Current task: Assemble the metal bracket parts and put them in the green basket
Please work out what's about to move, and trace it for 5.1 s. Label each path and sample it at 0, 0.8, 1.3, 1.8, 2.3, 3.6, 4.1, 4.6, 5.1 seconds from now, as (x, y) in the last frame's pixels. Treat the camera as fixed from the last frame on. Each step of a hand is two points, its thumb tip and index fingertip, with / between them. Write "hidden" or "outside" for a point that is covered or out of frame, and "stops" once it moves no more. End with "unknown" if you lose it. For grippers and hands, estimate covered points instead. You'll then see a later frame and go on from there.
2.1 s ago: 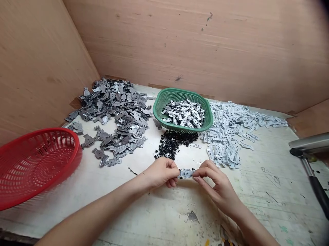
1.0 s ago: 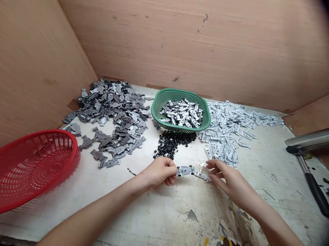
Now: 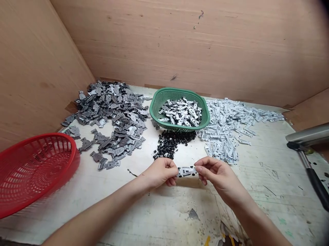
grey metal base plate: (186, 172) (186, 172) (186, 176) (187, 180) (189, 180) (182, 175) (187, 179) (183, 173) hidden
white metal cover plate: (188, 172) (188, 170) (188, 175) (188, 179) (191, 180) (184, 173) (188, 177) (184, 172) hidden
left hand: (178, 173)/(177, 174) (179, 172)/(177, 172) (179, 176)/(177, 176) (178, 181)/(178, 179) (179, 180)/(179, 180) (191, 180)/(190, 167) (193, 183)/(190, 181) (185, 174)/(184, 168) (143, 139)/(145, 136)
right hand: (197, 167)/(196, 167) (198, 167)/(201, 169) (197, 172)/(191, 169) (191, 172)/(197, 182) (200, 184)/(198, 187) (193, 174)/(194, 183) (201, 176)/(197, 177) (196, 174)/(200, 182) (180, 153)/(178, 156)

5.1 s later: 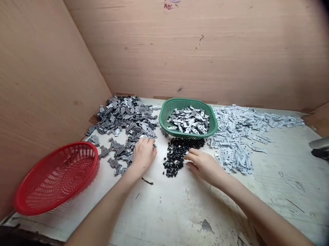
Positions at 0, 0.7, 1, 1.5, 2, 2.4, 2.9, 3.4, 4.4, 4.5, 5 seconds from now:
grey metal base plate: (153, 145) (195, 182) (190, 186) (196, 175) (195, 177) (195, 177) (195, 172) (196, 177) stops
white metal cover plate: hidden hidden hidden hidden hidden hidden hidden hidden (226, 167) (224, 165) (215, 164)
small black wheel axle: hidden (203, 163) (205, 163) (199, 173) (192, 176) (191, 177) (188, 172) (190, 177) stops
left hand: (154, 147)/(156, 143) (185, 196)/(191, 199) (188, 193)/(184, 186) (193, 176)/(192, 171) (195, 177)/(190, 174) (191, 177)/(187, 174) (188, 172)/(183, 168) (190, 177)/(186, 172) stops
right hand: (189, 160)/(187, 164) (203, 167)/(209, 171) (205, 165)/(207, 166) (205, 179)/(203, 179) (200, 179)/(197, 180) (198, 181)/(194, 182) (210, 190)/(202, 193) (211, 181)/(208, 183) (223, 166)/(223, 166) stops

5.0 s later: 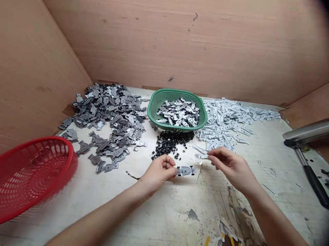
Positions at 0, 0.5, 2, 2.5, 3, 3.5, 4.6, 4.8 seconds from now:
grey metal base plate: (186, 171) (186, 172) (181, 166) (183, 168) (184, 169) stops
white metal cover plate: (203, 156) (187, 171) (183, 164) (185, 167) (186, 168) (185, 168) stops
left hand: (179, 172)/(175, 167) (178, 172)/(175, 166) (174, 165)/(169, 161) (174, 167)/(171, 161) (176, 169)/(172, 163) (176, 170)/(173, 163) (180, 168)/(176, 164) (186, 171)/(181, 168)
right hand: (211, 158)/(210, 158) (195, 170)/(196, 169) (196, 165)/(197, 167) (198, 169)/(198, 169) (196, 171)/(196, 171) (195, 167)/(200, 174) (194, 171)/(199, 177) (191, 172)/(196, 177)

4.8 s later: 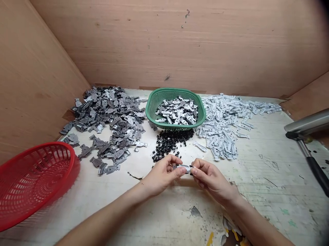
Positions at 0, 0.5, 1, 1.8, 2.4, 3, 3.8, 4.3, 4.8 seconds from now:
grey metal base plate: (184, 169) (180, 171) (180, 169) (181, 175) (178, 166) (188, 110) hidden hidden hidden
white metal cover plate: (185, 168) (183, 170) (183, 169) (183, 174) (180, 166) (188, 108) hidden hidden hidden
grey metal base plate: hidden hidden hidden hidden hidden hidden (140, 147) (176, 152) (185, 161)
small black wheel axle: hidden hidden hidden hidden hidden hidden (178, 156) (191, 148) hidden
left hand: (186, 169)/(182, 166) (187, 170)/(181, 174) (188, 168)/(182, 173) (190, 175)/(184, 179) (185, 165)/(181, 170) (151, 140)/(150, 137) (138, 144)/(140, 142) (175, 153)/(173, 154) (183, 163)/(186, 161)
right hand: (191, 169)/(196, 174) (187, 177)/(190, 176) (188, 174)/(193, 177) (193, 179)/(195, 179) (195, 165)/(192, 172) (197, 117)/(194, 125) (182, 158)/(184, 161) (193, 147)/(193, 151) (190, 154)/(188, 156)

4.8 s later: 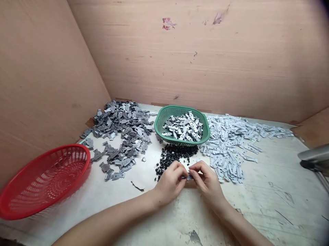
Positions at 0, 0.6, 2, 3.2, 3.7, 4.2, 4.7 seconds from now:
white metal cover plate: hidden hidden hidden (201, 163) (207, 173) (195, 183) (192, 181)
small black wheel axle: hidden hidden (186, 161) (195, 178) (195, 178) (197, 180) (197, 182)
left hand: (186, 179)/(188, 177) (191, 177)/(186, 187) (179, 179)/(178, 180) (181, 179)/(179, 181) (181, 179)/(179, 181) (183, 180)/(181, 183) (184, 180)/(182, 182)
right hand: (193, 170)/(191, 173) (200, 170)/(197, 169) (190, 160)/(190, 167) (203, 169)/(202, 168) (210, 169)/(210, 174) (204, 181)/(213, 193) (200, 179)/(210, 190)

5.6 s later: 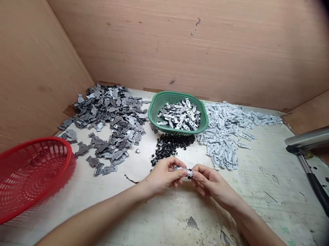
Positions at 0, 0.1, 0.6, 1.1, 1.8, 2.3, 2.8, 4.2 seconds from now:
left hand: (189, 172)/(185, 169) (188, 171)/(184, 169) (189, 170)/(187, 171) (189, 171)/(185, 171) (187, 167)/(186, 171) (191, 173)/(186, 175) (191, 174)/(187, 174) (193, 175)/(187, 178)

